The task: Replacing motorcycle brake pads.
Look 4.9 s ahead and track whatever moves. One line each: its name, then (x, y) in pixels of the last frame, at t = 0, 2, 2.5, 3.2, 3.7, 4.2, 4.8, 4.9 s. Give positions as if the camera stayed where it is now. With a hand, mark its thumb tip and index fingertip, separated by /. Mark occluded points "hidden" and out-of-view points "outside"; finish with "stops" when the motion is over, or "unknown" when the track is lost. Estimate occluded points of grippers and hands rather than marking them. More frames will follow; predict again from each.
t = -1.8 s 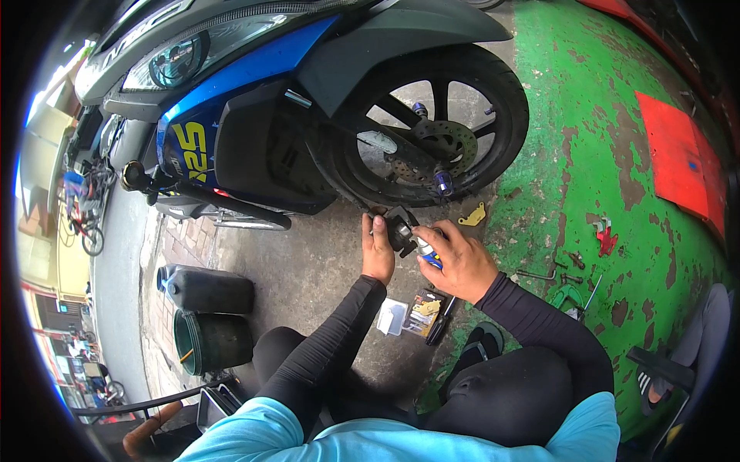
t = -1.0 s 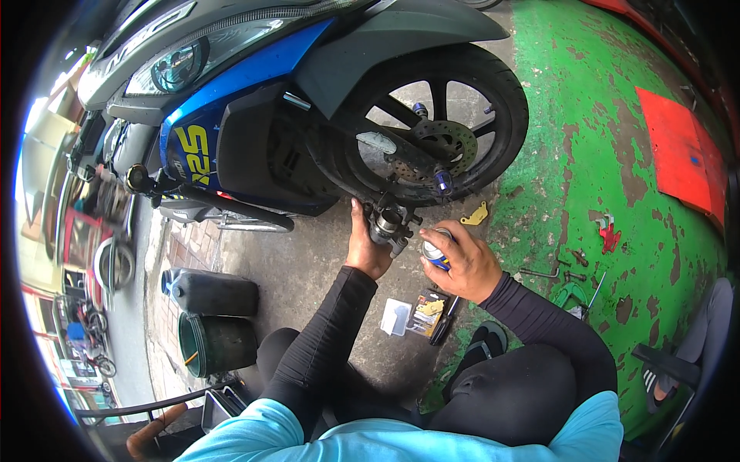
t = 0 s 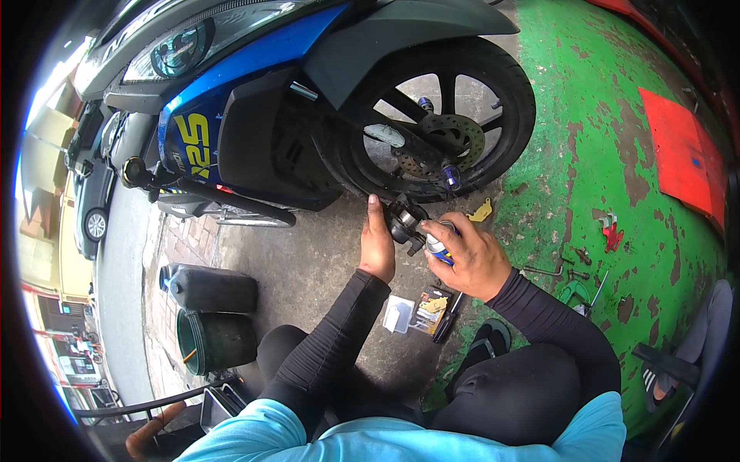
black brake caliper: (406, 222) (411, 226) (408, 226) (398, 235) (397, 236) (398, 233) (408, 233) (409, 232)
blue and white spray can: (441, 244) (449, 250) (451, 247) (445, 255) stops
left hand: (367, 198)/(392, 199) (379, 206)/(398, 198) (382, 209)/(394, 199) (368, 218)/(391, 203) (368, 218)/(393, 203) (371, 216)/(392, 203) (384, 207)/(396, 202) (384, 207)/(395, 202)
right hand: (434, 257)/(427, 223) (443, 260)/(436, 226) (443, 256)/(439, 221) (437, 264)/(435, 229) (438, 268)/(429, 234) stops

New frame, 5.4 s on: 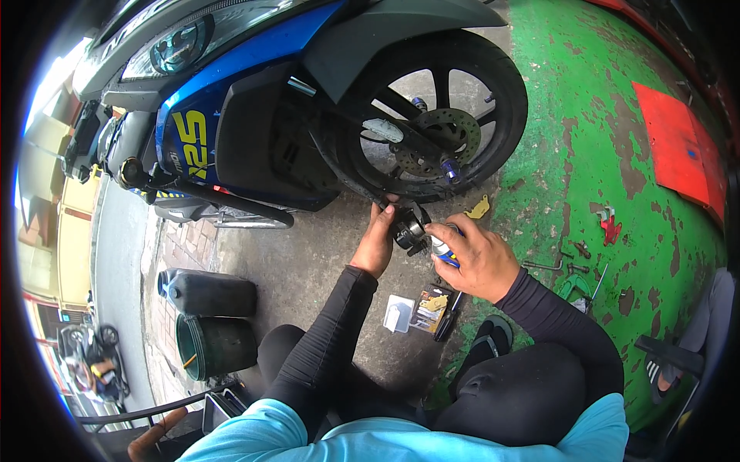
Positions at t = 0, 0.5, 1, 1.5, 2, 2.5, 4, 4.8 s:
black brake caliper: (409, 229) (407, 224) (403, 221) (404, 227) (381, 230) (366, 235) (400, 230) (398, 231)
blue and white spray can: (445, 248) (447, 249) (448, 250) (463, 238) (503, 227) (510, 211) (585, 220) (585, 220)
stained white rag: (578, 305) (578, 305) (578, 305) (578, 305) (578, 305) (578, 305) (571, 294) (486, 288)
left hand: (387, 207)/(396, 197) (373, 199)/(398, 199) (364, 195)/(395, 193) (373, 202)/(391, 199) (382, 217)/(372, 205) (366, 234)/(359, 216) (368, 207)/(375, 207) (369, 201)/(385, 208)
right hand: (441, 259)/(433, 227) (443, 263)/(435, 231) (439, 263)/(434, 234) (451, 250)/(463, 205) (494, 231)/(514, 197) (501, 220)/(520, 187) (593, 288)/(589, 283) (494, 263)/(476, 267)

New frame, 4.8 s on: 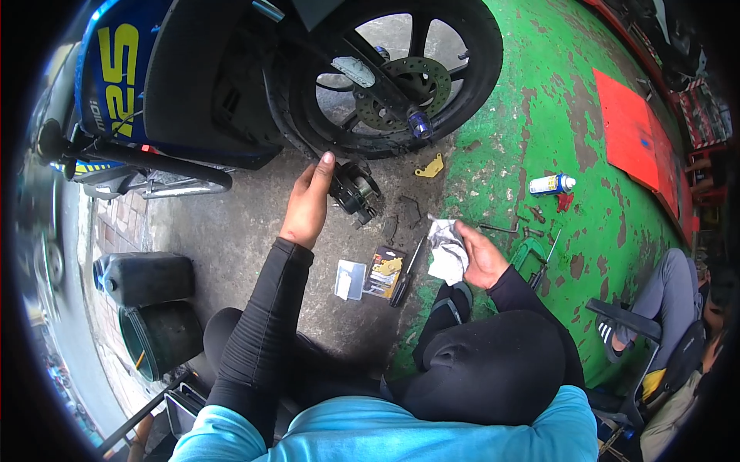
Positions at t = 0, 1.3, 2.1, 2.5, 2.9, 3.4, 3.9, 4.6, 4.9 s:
black brake caliper: (354, 191) (366, 185) hidden hidden (361, 192) (367, 202) (372, 213) (372, 206) (373, 204)
stained white rag: (446, 251) (461, 230) (377, 197) (359, 197) (359, 176) (370, 199) (363, 205) (362, 197) (361, 198)
left hand: (324, 156)/(336, 165) (340, 158)/(341, 160) (352, 161)/(367, 155) (315, 159)/(334, 156) (365, 205)/(346, 184) (362, 199)/(343, 164) (330, 186)/(360, 181) (349, 194)/(352, 180) (346, 179)/(368, 179)
right hand: (456, 224)/(435, 228) (483, 208)/(474, 200) (387, 226)/(370, 155) (362, 228)/(367, 175) (369, 206)/(370, 167) (380, 235)/(361, 176) (372, 196)/(357, 169) (369, 189)/(359, 163) (381, 176)/(368, 161)

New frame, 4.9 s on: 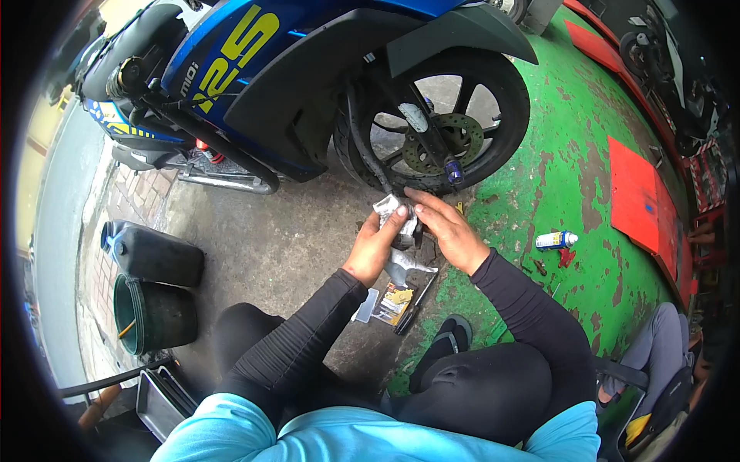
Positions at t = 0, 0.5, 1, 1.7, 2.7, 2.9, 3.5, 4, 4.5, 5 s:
black brake caliper: (408, 231) (400, 228) (397, 228) (385, 221) (403, 215) (410, 218) (410, 218) (405, 227) (398, 237) (409, 235)
stained white rag: (395, 225) (373, 218) (381, 219) (359, 196) (373, 195) (378, 199) (385, 200) (383, 202) stops
green C-clamp: (498, 327) (498, 327) (498, 327) (498, 327) (529, 330) (540, 327) (460, 291) (452, 292) (440, 294) (435, 276)
crumpled white rag: hidden hidden hidden (514, 348) hidden hidden (554, 234) (533, 212) (511, 199) (505, 186)
left hand: (391, 205)/(405, 210) (368, 218)/(379, 206) (375, 221)/(374, 205) (363, 191)/(382, 194) (382, 193)/(399, 196) (392, 195)/(393, 194) (403, 197)/(400, 194) (399, 204)/(403, 196) (398, 209)/(408, 197) (406, 213)/(396, 196)
right hand: (421, 207)/(410, 194) (425, 215)/(408, 200) (418, 219)/(404, 199) (551, 272)/(545, 269) (510, 349)/(521, 342) (520, 348)/(535, 335) (483, 315)/(485, 284) (487, 307)/(486, 282) (481, 304)/(479, 277) (479, 290)/(482, 262)

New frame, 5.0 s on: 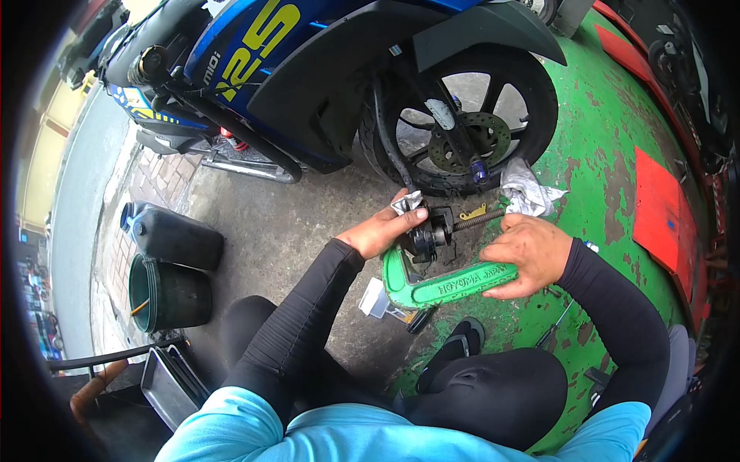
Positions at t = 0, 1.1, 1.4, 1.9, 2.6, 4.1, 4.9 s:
black brake caliper: (428, 233) (434, 228) (445, 216) (436, 225) (468, 212) (467, 209) (485, 213)
stained white rag: (407, 203) (401, 208) (418, 203) (406, 213) hidden (435, 208) (448, 205)
green C-clamp: (451, 277) (468, 278) (477, 278) (471, 275) (511, 273) (483, 287) (494, 272)
crumpled white rag: (527, 191) (499, 182) (481, 191) (457, 204) (428, 220) stops
left hand: (426, 212)/(417, 193) (410, 207)/(429, 202) (458, 229)/(451, 192) (435, 230)/(440, 205) (441, 213)/(476, 214) (444, 212)/(481, 182) (465, 220)/(501, 217)
right hand: (493, 295)/(499, 266) (491, 302)/(500, 275) (498, 305)/(510, 278) (502, 298)/(513, 273) (629, 222)/(628, 177) (585, 152)/(565, 116) (604, 144)/(580, 108)

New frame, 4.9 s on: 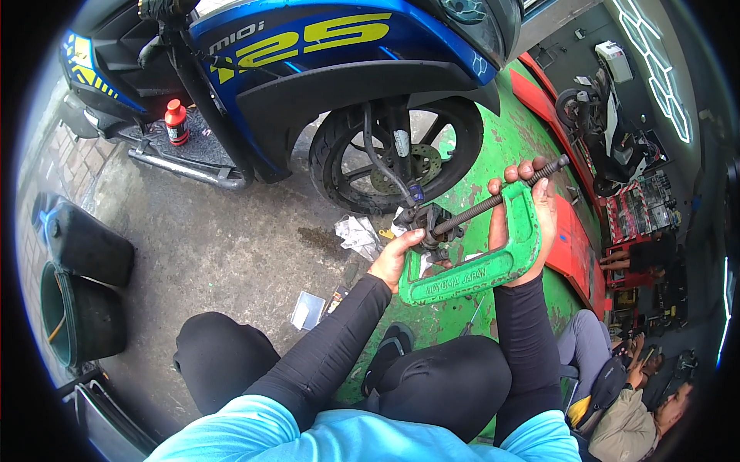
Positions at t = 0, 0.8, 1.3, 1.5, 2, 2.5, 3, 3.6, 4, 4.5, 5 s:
black brake caliper: (432, 228) (430, 226) (430, 225) (429, 224) (426, 224) (424, 226) (426, 225) (418, 229) stops
green C-clamp: (472, 266) (469, 266) (466, 267) (464, 261) (464, 261) (458, 265) (461, 264) (453, 282) (447, 289) stops
left hand: (419, 232)/(443, 231) (417, 227)/(439, 226) (415, 227)/(439, 222) (415, 228)/(438, 223) (413, 229)/(438, 225) (409, 228)/(434, 225) (414, 226)/(435, 220) (413, 231)/(425, 225) (423, 246)/(423, 219) (422, 249)/(422, 221) (420, 248)/(420, 215)
right hand: (548, 184)/(538, 163) (529, 173)/(527, 168) (529, 177)/(519, 172) (529, 175)/(513, 159) (536, 174)/(515, 149) (531, 187)/(512, 156) (527, 190)/(524, 164) (557, 233)/(545, 203) (530, 252)/(525, 243) (527, 248)/(525, 249) (523, 246)/(518, 250)

